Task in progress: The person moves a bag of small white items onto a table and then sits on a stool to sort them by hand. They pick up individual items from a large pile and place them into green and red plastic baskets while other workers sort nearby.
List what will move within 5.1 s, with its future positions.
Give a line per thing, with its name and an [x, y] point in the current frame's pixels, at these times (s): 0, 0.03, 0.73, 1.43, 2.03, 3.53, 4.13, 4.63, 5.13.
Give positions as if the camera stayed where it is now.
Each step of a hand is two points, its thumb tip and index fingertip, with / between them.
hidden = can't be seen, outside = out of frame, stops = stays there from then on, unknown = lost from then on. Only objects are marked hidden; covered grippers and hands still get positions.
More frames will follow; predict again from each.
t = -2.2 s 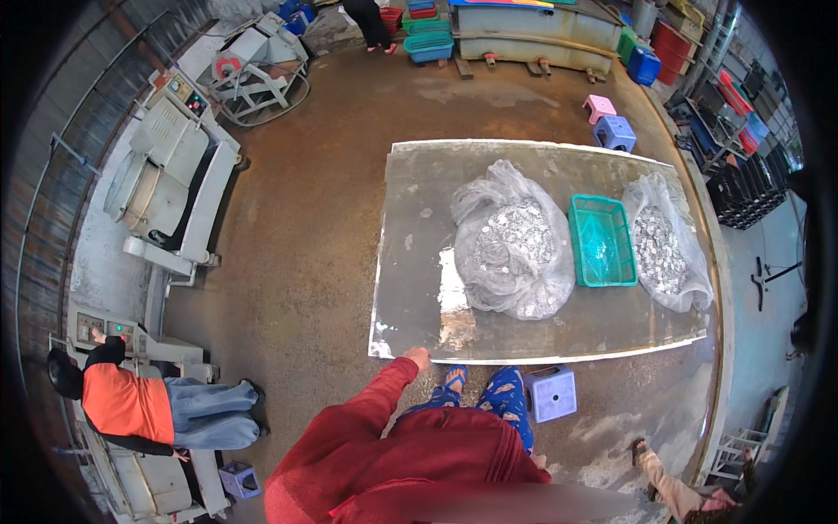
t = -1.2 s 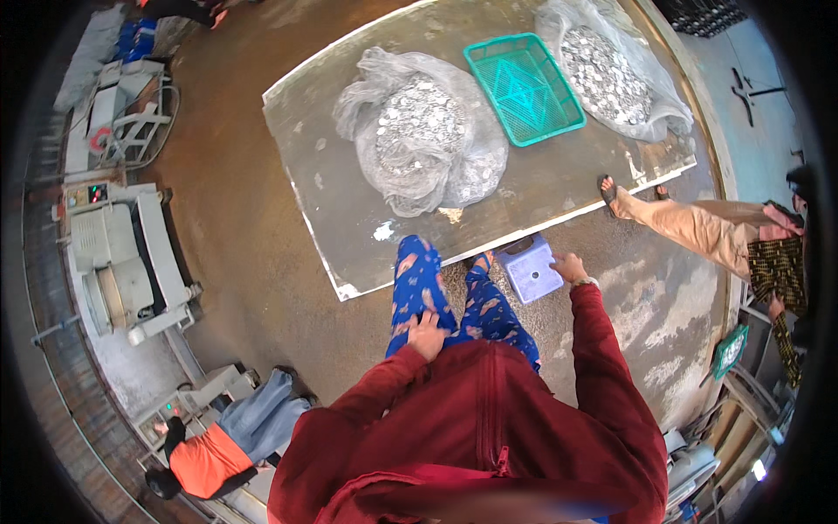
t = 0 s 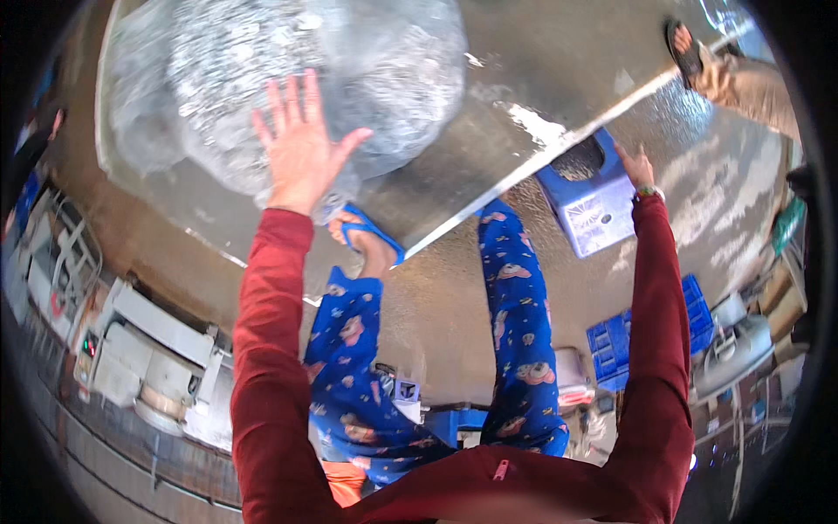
blue plastic stool: [589, 194] [588, 194] [470, 265] [458, 266] [447, 267] stops
mesh bag of small white items: [281, 85] [281, 85] [325, 83] [289, 131] [301, 188] [325, 167] stops
left hand: [357, 139]/[299, 79] [368, 128]/[312, 67] [325, 192]/[327, 135] [424, 311]/[433, 247] [524, 223]/[522, 216] [405, 147]/[404, 124] [368, 155]/[321, 137] [356, 172]/[349, 161] [355, 153]/[360, 143]
right hand: [612, 148]/[639, 145] [612, 146]/[638, 145] [507, 284]/[520, 259] [562, 219]/[567, 204] [456, 124]/[423, 106] [418, 132]/[409, 53] [390, 132]/[379, 117] [390, 127]/[395, 118] [419, 133]/[410, 120]

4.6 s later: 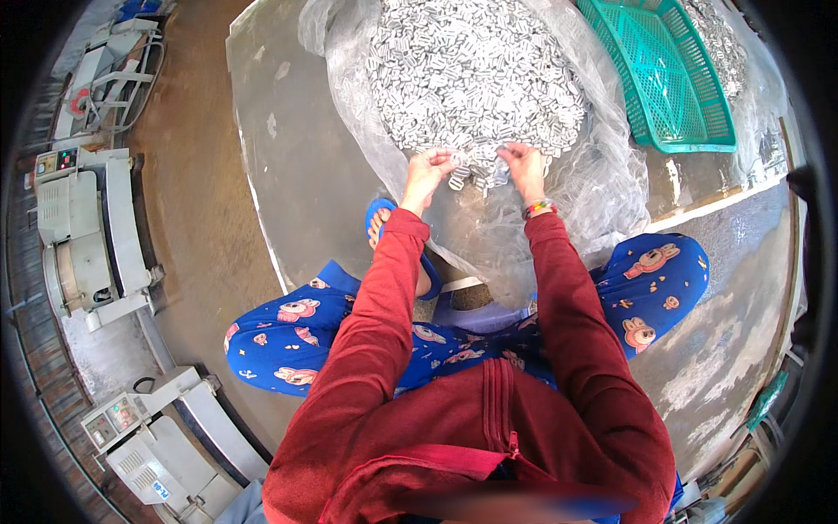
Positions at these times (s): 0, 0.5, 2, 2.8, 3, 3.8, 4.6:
handful of small white items: [449, 160] [468, 148] [445, 156] [436, 161] [435, 160] [430, 158] [512, 154]
handful of small white items: hidden [528, 155] [507, 159] hidden hidden [515, 166] [515, 159]
left hand: [456, 164]/[455, 153] [479, 136]/[480, 138] [445, 134]/[449, 135] [440, 142]/[443, 147] [459, 162]/[450, 159] [430, 131]/[436, 140] [520, 156]/[509, 148]
right hand: [501, 151]/[507, 150] [530, 159]/[526, 149] [502, 166]/[510, 152] [504, 152]/[512, 130] [491, 166]/[484, 136] [509, 160]/[502, 146] [527, 142]/[500, 136]

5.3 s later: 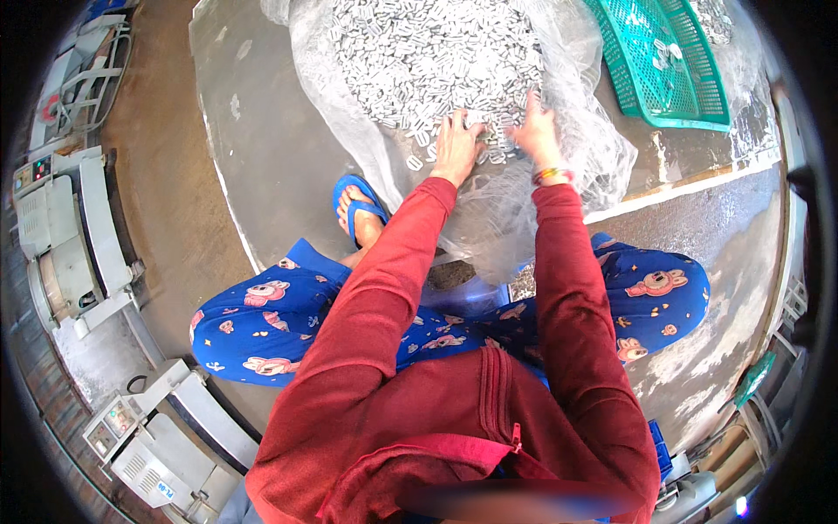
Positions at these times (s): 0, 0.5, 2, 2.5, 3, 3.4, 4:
handful of small white items: hidden [426, 119] [436, 135] [424, 124] [409, 112] [416, 115] [427, 120]
left hand: [480, 147]/[481, 128] [429, 122]/[432, 118] [438, 125]/[429, 126] [447, 132]/[432, 138] [408, 95]/[413, 94] [449, 124]/[429, 121] [431, 104]/[433, 101]
right hand: [507, 130]/[537, 93] [501, 118]/[498, 114] [499, 121]/[493, 123] [485, 123]/[497, 117] [476, 119]/[486, 121] [505, 125]/[500, 118] [474, 146]/[487, 131]

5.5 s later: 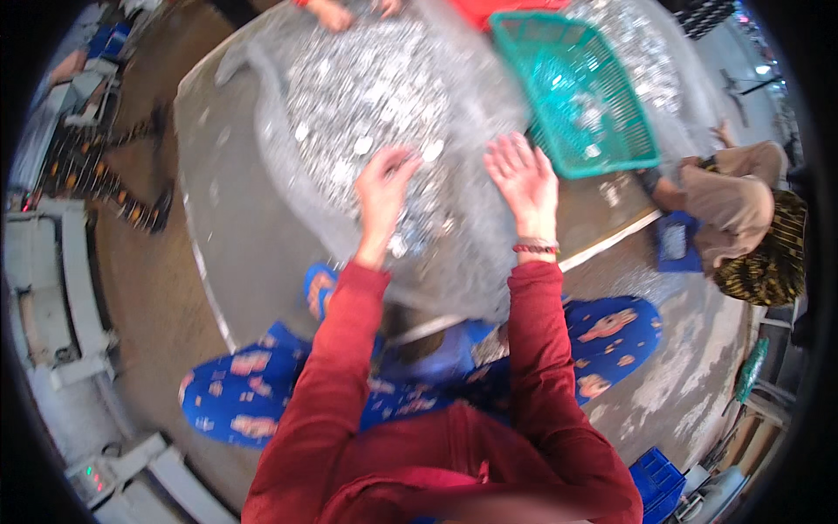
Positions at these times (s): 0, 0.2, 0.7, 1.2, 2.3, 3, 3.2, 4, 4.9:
mesh bag of small white items: [380, 131] [380, 131] [380, 131] [399, 162] [387, 116] [424, 131] [419, 114] stops
green plastic basket: [576, 94] [576, 94] [576, 94] [576, 94] [576, 94] [593, 62] [613, 59] [666, 52] [673, 73]
handful of small white items: [395, 166] [470, 144] hidden hidden hidden hidden hidden hidden hidden
left hand: [415, 163]/[408, 151] [439, 152]/[434, 126] [443, 254]/[455, 239] [399, 217]/[416, 204] [508, 154]/[471, 121] [619, 212]/[611, 191] [642, 204]/[641, 183] [644, 215]/[660, 193] [634, 246]/[644, 213]
right hand: [540, 147]/[515, 132] [500, 131]/[470, 117] [414, 201]/[403, 208] [494, 194]/[504, 186] [636, 197]/[625, 200] [664, 128]/[654, 118] [679, 138]/[674, 130] [732, 150]/[723, 141] [735, 178]/[727, 170]

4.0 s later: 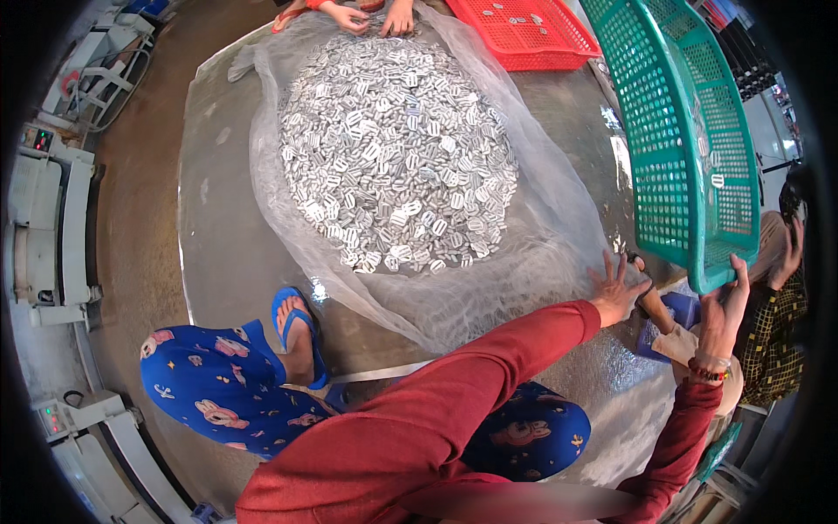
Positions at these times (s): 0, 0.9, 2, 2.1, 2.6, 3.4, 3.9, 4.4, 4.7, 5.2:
mesh bag of small white items: [406, 168] [409, 163] [396, 187] [391, 194] [374, 208] [380, 203] stops
green plastic basket: [683, 138] [683, 165] [595, 176] [580, 183] stops
left hand: [622, 302]/[645, 282] [604, 330]/[624, 297] [435, 295]/[453, 278] [391, 306]/[407, 274] [368, 310]/[369, 309] [350, 248]/[352, 244] [368, 268]/[359, 261] [357, 236]/[350, 238] [350, 230]/[348, 235] [346, 254]/[345, 256]
right hand: [733, 256]/[725, 243] [728, 289]/[721, 276] [624, 247]/[647, 238] [608, 238]/[623, 215] [389, 334]/[383, 304] [417, 255]/[420, 247] [420, 244]/[428, 235] [430, 248]/[425, 257] [428, 244]/[421, 253] [408, 241]/[406, 250]

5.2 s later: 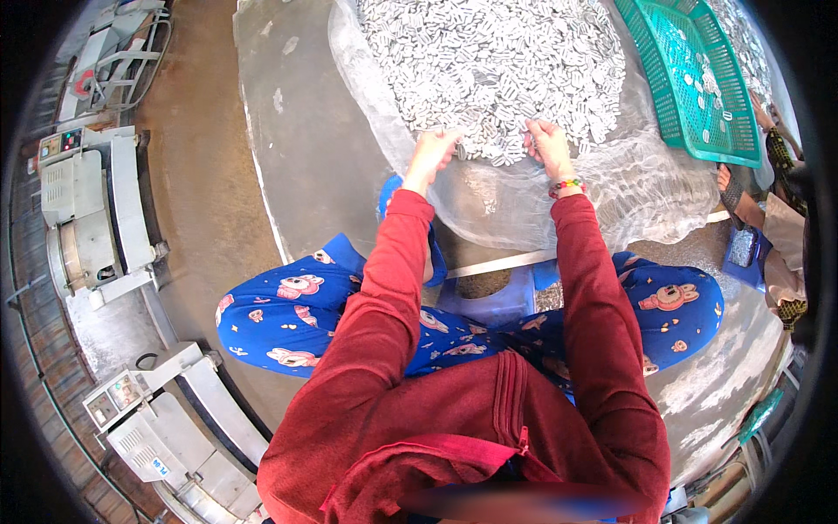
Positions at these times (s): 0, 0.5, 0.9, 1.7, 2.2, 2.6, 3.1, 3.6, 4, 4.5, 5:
handful of small white items: [453, 147] [441, 128] [480, 122] [552, 116] hidden hidden hidden hidden hidden hidden hidden
handful of small white items: [532, 141] [549, 145] [550, 135] [552, 116] hidden hidden hidden hidden hidden hidden hidden
handful of small white items: hidden hidden hidden hidden hidden [470, 111] [446, 119] [454, 126] [461, 131] [466, 115] [478, 140]
handful of small white items: hidden hidden hidden hidden hidden hidden [534, 140] [536, 140] [549, 137] [552, 139] [555, 142]
left hand: [459, 138]/[456, 142] [423, 100]/[443, 119] [486, 144]/[472, 136] [523, 105]/[526, 99] [497, 139]/[506, 127] [485, 114]/[483, 112] [444, 106]/[448, 104] [485, 144]/[470, 135] [470, 119]/[469, 118] [478, 113]/[474, 115] [480, 142]/[467, 139]
right hand: [525, 123]/[523, 134] [548, 125]/[540, 138] [513, 149]/[523, 149] [572, 105]/[554, 99] [640, 99]/[632, 89] [539, 136]/[550, 119] [527, 127]/[524, 126] [549, 116]/[532, 118] [555, 113]/[548, 119] [512, 127]/[523, 115] [558, 113]/[551, 127]

